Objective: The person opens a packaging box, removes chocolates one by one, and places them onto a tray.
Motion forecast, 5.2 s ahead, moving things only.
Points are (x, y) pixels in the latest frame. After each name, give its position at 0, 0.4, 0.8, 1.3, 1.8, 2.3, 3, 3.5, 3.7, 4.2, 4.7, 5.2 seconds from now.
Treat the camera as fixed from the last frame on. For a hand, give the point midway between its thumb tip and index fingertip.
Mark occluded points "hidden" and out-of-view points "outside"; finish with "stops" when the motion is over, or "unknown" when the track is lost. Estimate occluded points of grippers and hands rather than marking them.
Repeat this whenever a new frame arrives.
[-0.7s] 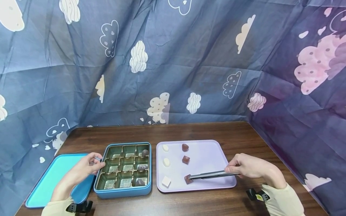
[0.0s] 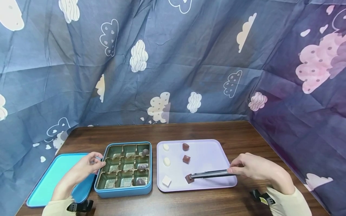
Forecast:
metal tongs: (216, 173) (218, 170) (213, 168) (202, 163) (198, 160) (194, 158) (166, 132) (151, 136) (147, 139) (145, 133) (147, 143) (147, 143)
right hand: (234, 173) (235, 171) (230, 169) (219, 164) (215, 161) (213, 156) (178, 129) (163, 127) (159, 133) (148, 135) (156, 137) (157, 136)

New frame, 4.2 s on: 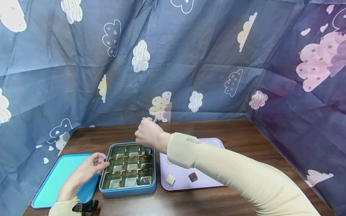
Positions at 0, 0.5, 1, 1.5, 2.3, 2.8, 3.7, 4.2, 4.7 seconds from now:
metal tongs: (149, 133) (151, 143) (150, 143) (157, 141) (162, 132) (182, 128) (226, 144) (229, 146) (230, 146)
round dark chocolate: (148, 151) (145, 152) (145, 153) (145, 152) (144, 139) (159, 123) (205, 137) (207, 141) (208, 143)
right hand: (152, 135) (160, 137) (161, 136) (167, 138) (176, 133) (203, 135) (243, 150) (244, 149) (246, 149)

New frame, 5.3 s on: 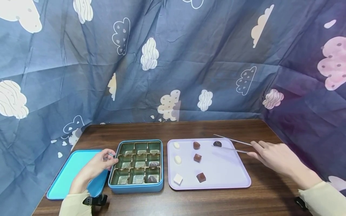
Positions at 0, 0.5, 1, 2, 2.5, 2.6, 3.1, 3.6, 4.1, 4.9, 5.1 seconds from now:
metal tongs: (239, 146) (215, 143) (192, 151) (166, 154) (162, 157) (163, 157) (168, 146) (191, 136) (223, 144) (246, 155) (245, 158)
oval dark chocolate: (153, 165) (153, 165) (153, 165) (153, 165) (152, 166) (152, 166) (150, 154) (170, 138) (202, 140) (223, 149) (223, 153)
right hand: (258, 148) (236, 145) (209, 150) (178, 152) (173, 155) (175, 155) (186, 144) (212, 138) (244, 149) (266, 161) (265, 164)

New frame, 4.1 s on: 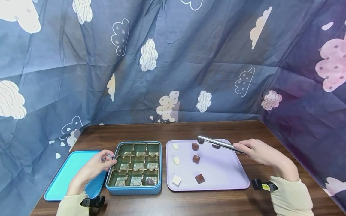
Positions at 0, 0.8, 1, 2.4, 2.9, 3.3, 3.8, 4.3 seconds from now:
metal tongs: (222, 145) (245, 156) (244, 159) (230, 150) (205, 158) (186, 170) (173, 172) (162, 173)
oval dark chocolate: (201, 140) (222, 150) (222, 154) (218, 157) stops
right hand: (243, 150) (264, 162) (264, 165) (250, 157) (225, 164) (205, 172) (191, 173) (174, 170)

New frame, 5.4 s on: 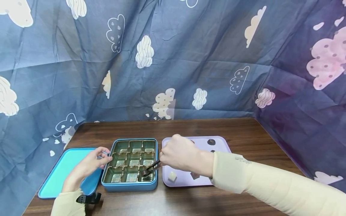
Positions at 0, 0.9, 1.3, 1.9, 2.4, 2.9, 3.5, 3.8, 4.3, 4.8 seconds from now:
metal tongs: (157, 164) (213, 148) (233, 156) (241, 167) (243, 168) (251, 165) (251, 153) (249, 148) (253, 147) (255, 152)
domed dark chocolate: (145, 173) (187, 151) (209, 156) (217, 166) (219, 169) stops
right hand: (174, 158) (232, 146) (253, 157) (263, 167) (266, 170) (274, 164) (274, 157) (266, 153) (267, 154) (269, 157)

